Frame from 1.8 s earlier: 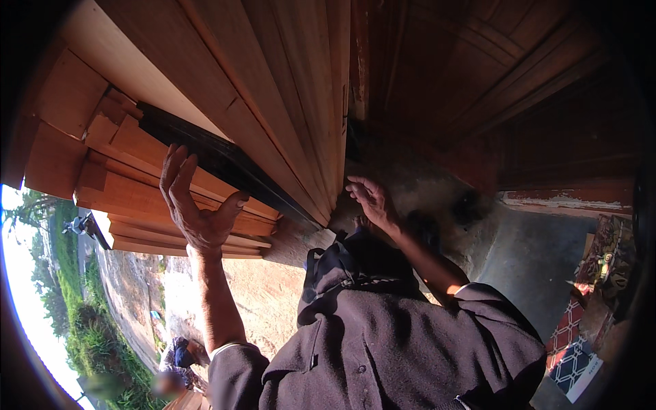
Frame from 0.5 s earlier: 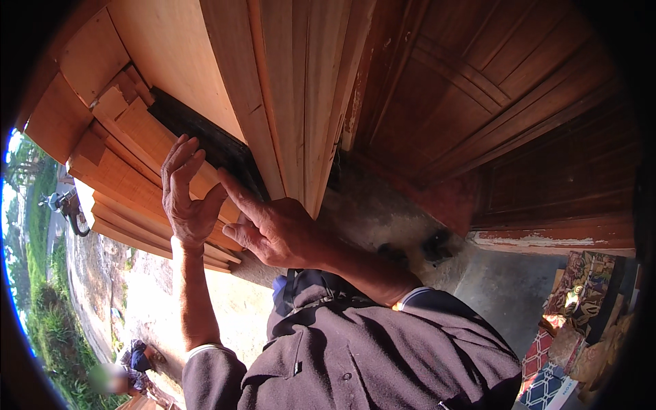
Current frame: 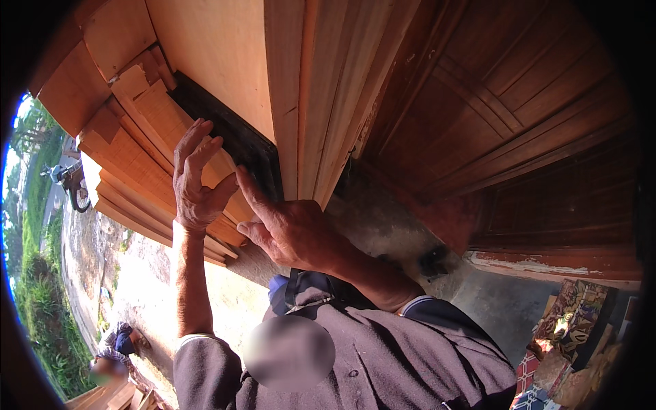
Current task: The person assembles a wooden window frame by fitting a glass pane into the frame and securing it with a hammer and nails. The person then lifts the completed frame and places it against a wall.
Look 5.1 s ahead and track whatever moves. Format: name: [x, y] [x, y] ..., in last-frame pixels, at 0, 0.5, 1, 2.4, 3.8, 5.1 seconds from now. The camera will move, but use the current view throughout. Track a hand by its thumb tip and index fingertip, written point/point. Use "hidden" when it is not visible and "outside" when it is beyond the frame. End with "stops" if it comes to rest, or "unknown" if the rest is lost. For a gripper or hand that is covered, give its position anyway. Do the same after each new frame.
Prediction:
left hand: [242, 174]/[219, 138] [248, 173]/[221, 135] [243, 175]/[216, 136] [236, 167]/[218, 132] [259, 181]/[224, 132] [297, 314]/[297, 312]
right hand: [247, 232]/[245, 170] [247, 234]/[247, 169] [240, 236]/[243, 169] [243, 229]/[242, 169] [269, 219]/[271, 159] [326, 272]/[316, 260]

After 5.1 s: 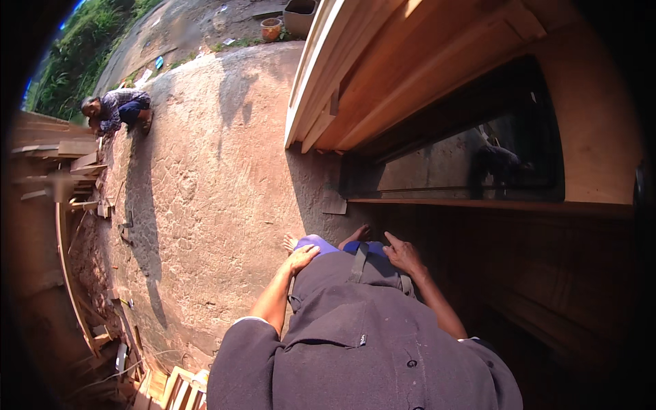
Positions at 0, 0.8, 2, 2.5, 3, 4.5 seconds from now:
left hand: [318, 249]/[314, 246] [235, 295]/[241, 294] [176, 329]/[178, 326] [138, 349]/[142, 347] [156, 367]/[160, 364] [159, 409]/[159, 409]
right hand: [385, 249]/[387, 232] [306, 215]/[305, 212] [146, 257]/[148, 253] [125, 283]/[126, 283] [117, 321]/[120, 320] [126, 365]/[128, 363]

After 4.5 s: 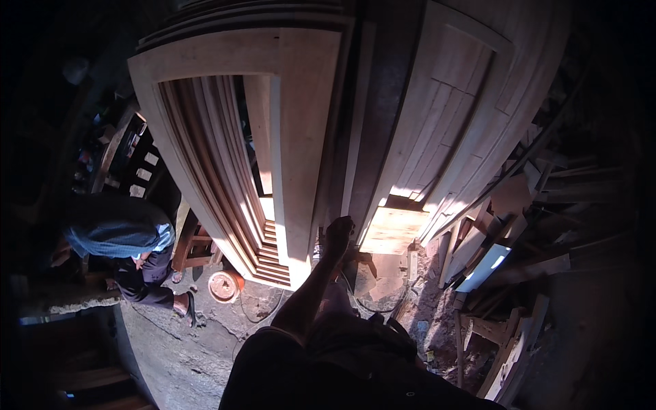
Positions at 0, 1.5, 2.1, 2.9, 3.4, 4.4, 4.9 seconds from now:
light wooden rectangular window frame: [434, 133] [434, 115] [452, 117] [559, 163] [544, 232] [407, 409] outside
left hand: [350, 224]/[351, 223] [419, 93]/[394, 82] [429, 96]/[413, 102] unknown
right hand: [403, 337]/[401, 335] [358, 362]/[353, 364] [362, 351]/[362, 351] [363, 338]/[360, 342] [459, 325]/[472, 312] outside outside

